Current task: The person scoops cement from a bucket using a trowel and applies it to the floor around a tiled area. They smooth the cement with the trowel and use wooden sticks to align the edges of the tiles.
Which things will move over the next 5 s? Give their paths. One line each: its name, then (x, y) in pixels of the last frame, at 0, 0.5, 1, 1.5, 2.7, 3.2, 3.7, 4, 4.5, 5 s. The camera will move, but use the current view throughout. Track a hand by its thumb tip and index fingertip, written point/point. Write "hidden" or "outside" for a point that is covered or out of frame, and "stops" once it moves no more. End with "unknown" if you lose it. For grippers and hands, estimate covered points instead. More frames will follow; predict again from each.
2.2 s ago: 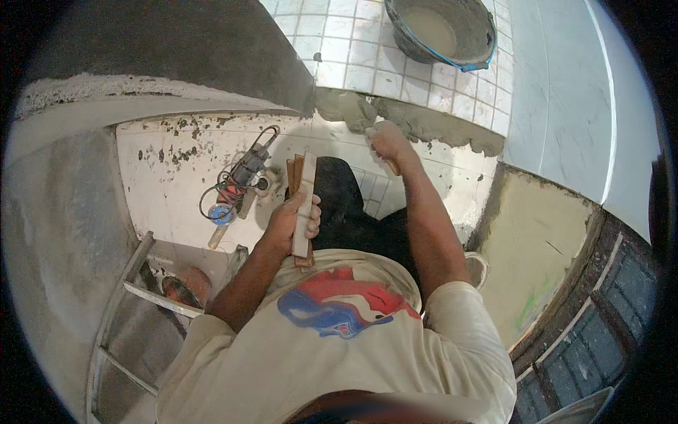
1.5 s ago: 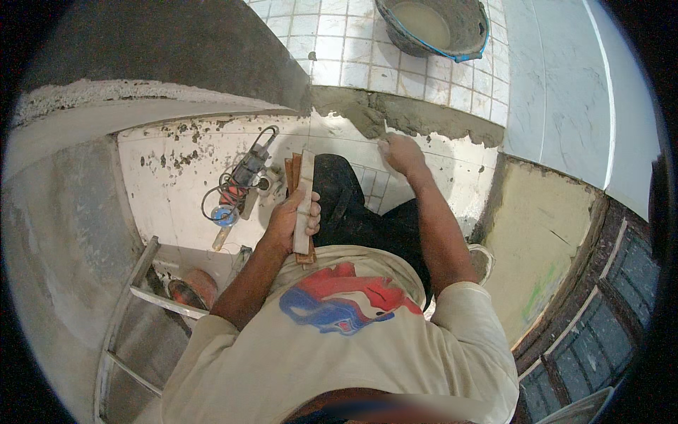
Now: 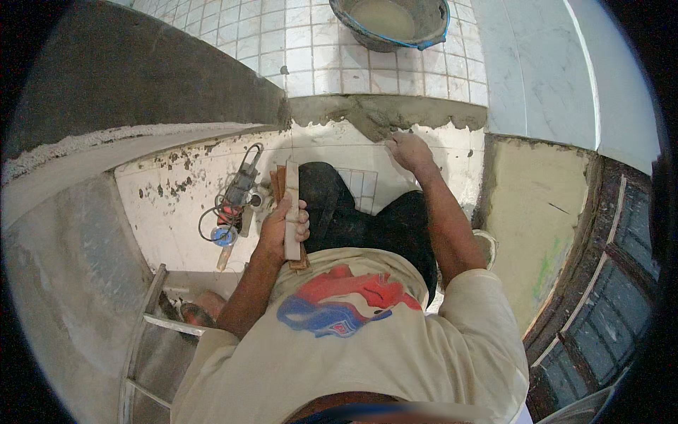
wooden-handled trowel: (386, 134) (379, 139) (367, 125) (376, 131) (447, 132) (445, 130) (437, 126) (455, 134) (462, 283) (458, 297)
white tile strip with brown back: (291, 210) (291, 212) (292, 210) (292, 209) (290, 210) (290, 208) (289, 206) (300, 204) (369, 194) (450, 205)
white tile strip with brown back: (282, 199) (281, 199) (282, 197) (283, 195) (288, 192) (292, 191) (293, 190) (306, 191) (360, 214) (438, 222)
white tile strip with brown back: (275, 195) (274, 198) (275, 196) (276, 193) (275, 186) (276, 185) (275, 182) (285, 180) (335, 183) (412, 186)
left hand: (284, 194)/(303, 205) (284, 195)/(302, 206) (285, 195)/(302, 206) (283, 192)/(302, 205) (279, 192)/(299, 204) (280, 189)/(299, 203) (280, 187)/(299, 201) (291, 187)/(311, 200) (365, 197)/(379, 177) (441, 214)/(445, 201)
right hand: (389, 142)/(394, 139) (376, 152)/(386, 152) (366, 138)/(370, 142) (376, 140)/(380, 145) (449, 141)/(449, 150) (444, 142)/(446, 147) (430, 138)/(432, 144) (442, 144)/(442, 149) (455, 284)/(459, 285) (416, 253)/(434, 231)

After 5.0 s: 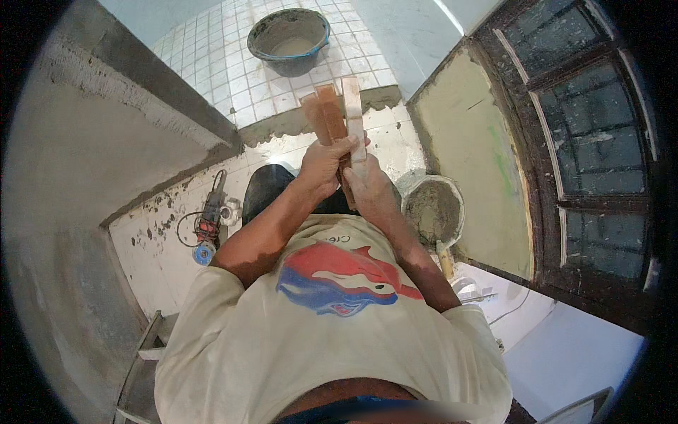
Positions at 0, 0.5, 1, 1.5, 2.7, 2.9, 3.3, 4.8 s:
white tile strip with brown back: (355, 127) (397, 152) (400, 176) (405, 178) (404, 161) (403, 146) (381, 134) (280, 129)
white tile strip with brown back: (335, 125) (350, 141) (370, 145) (390, 145) stops
white tile strip with brown back: (319, 126) (336, 137) (361, 150) (389, 152) (372, 149) (377, 140) hidden (380, 147)
left hand: (350, 136)/(355, 132) (353, 131)/(352, 134) (374, 146)/(367, 146) (389, 156)/(381, 154) (377, 136)/(370, 135) (392, 126)/(387, 126) (393, 109)/(388, 113) (254, 144)/(254, 146)
right hand: (346, 176)/(357, 158) (392, 155)/(391, 163) (392, 183)/(398, 185) (404, 184)/(411, 190) (401, 166)/(412, 167) (402, 152)/(407, 152) (381, 147)/(382, 148) (311, 118)/(313, 119)

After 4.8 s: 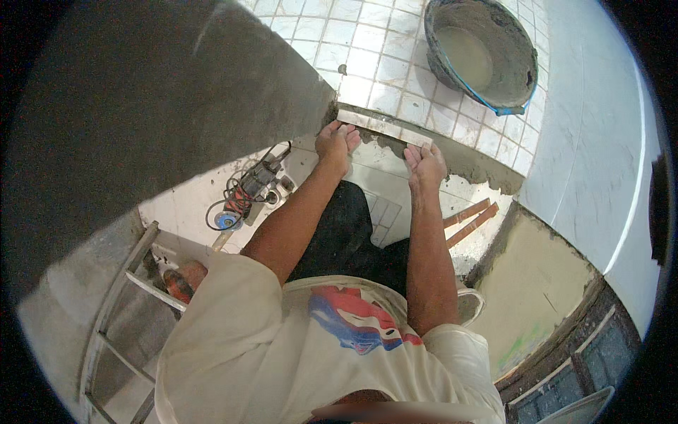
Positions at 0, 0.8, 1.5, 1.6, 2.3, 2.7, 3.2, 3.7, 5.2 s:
white tile strip with brown back: (383, 127) (377, 120) (383, 119) (382, 120) (391, 201) (383, 205) (420, 189) (410, 188) (396, 179)
left hand: (343, 124)/(341, 122) (358, 134)/(348, 108) (376, 128)/(376, 111) (387, 129)/(388, 112) (410, 137)/(415, 115) (385, 133)/(397, 116) (389, 189)/(393, 179) (379, 181)/(384, 176) (370, 172)/(378, 166)
right hand: (426, 145)/(426, 140) (416, 140)/(415, 137) (412, 137)/(414, 137) (412, 138)/(411, 137) (427, 213)/(425, 207) (429, 216)/(425, 212) (434, 200)/(430, 197) (423, 199)/(420, 200) (457, 209)/(465, 219)

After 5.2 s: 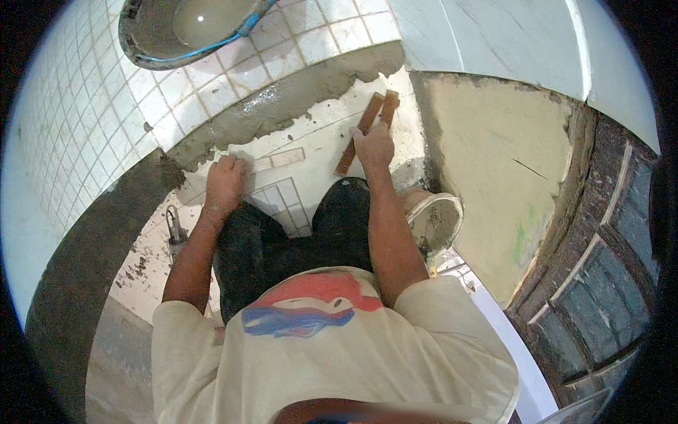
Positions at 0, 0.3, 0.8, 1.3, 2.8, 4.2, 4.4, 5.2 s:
white tile strip with brown back: (383, 125) (382, 131) (395, 135) (367, 216) (311, 301) (385, 358) (428, 320) (410, 309)
left hand: (240, 175)/(242, 164) (242, 171)/(243, 161) (306, 180)/(302, 160) (346, 116)/(363, 123) (270, 256)/(235, 213) (375, 331)/(381, 320) (424, 298)/(424, 279) (395, 270)/(409, 250)
right hand: (355, 128)/(374, 130) (373, 145)/(395, 145) (395, 147)/(388, 149) (383, 226)/(372, 232) (337, 303)/(345, 290) (367, 336)/(366, 322) (404, 308)/(392, 302) (405, 299)/(395, 291)

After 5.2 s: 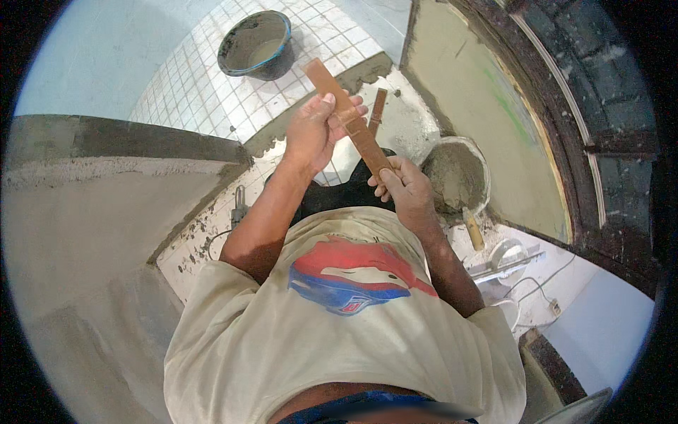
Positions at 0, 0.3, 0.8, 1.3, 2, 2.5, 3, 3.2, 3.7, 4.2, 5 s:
white tile strip with brown back: (351, 120) (320, 110) (342, 137) (347, 142) (297, 125) (282, 172) (272, 239) (257, 242) (247, 205) (229, 235) (224, 282)
angle grinder with blue disc: (239, 217) (239, 217) (239, 217) (239, 217) (239, 217) (239, 217) (239, 217) (239, 217) (246, 239) (233, 247) (229, 285)
left hand: (331, 95)/(349, 95) (338, 126)/(341, 113) (283, 92)/(291, 87) (344, 128)/(351, 130) (305, 110)/(307, 114) (290, 154)/(292, 152) (277, 240)/(275, 244) (264, 246)/(262, 249) (253, 208)/(229, 212) (239, 239)/(238, 242) (235, 278)/(237, 283)
right hand: (387, 170)/(379, 169) (355, 157)/(359, 153) (370, 180)/(372, 181) (429, 253)/(433, 247) (431, 297)/(439, 295) (474, 271)/(471, 266) (473, 195)/(480, 202) (469, 181)/(484, 188) (472, 190)/(485, 193) (458, 182)/(475, 189) (502, 188)/(511, 195)

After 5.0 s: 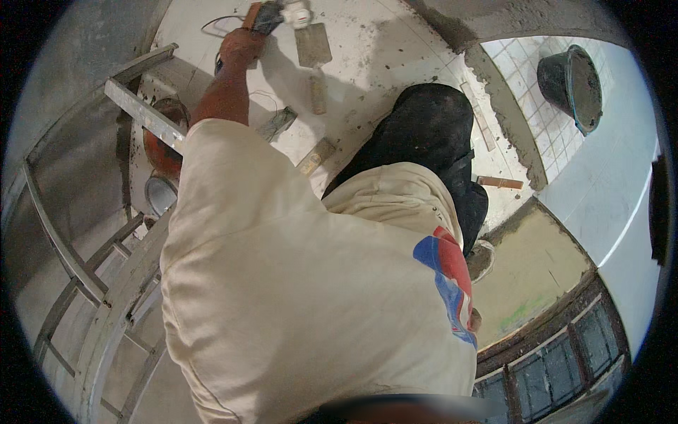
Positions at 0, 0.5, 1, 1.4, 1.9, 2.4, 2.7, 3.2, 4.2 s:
white tile strip with brown back: (246, 26) (237, 24) (329, 142) (286, 141) (335, 89) (476, 153) (520, 183) (511, 296) (572, 347)
angle grinder with blue disc: (249, 37) (218, 66) (218, 66) (218, 66) (218, 66) hidden hidden hidden hidden
left hand: (261, 39)/(250, 43) (250, 34)/(245, 37) (328, 148)/(328, 131) (288, 143)/(289, 135) (337, 104)/(331, 95) (479, 164)/(469, 159) (517, 194)/(508, 182) (492, 308)/(494, 298) (565, 357)/(593, 348)
right hand: (469, 303)/(463, 307) (483, 264)/(479, 270) (491, 234)/(488, 238) (485, 256)/(482, 259) (469, 304)/(462, 308) outside outside (467, 423)/outside (241, 287)/(239, 283)

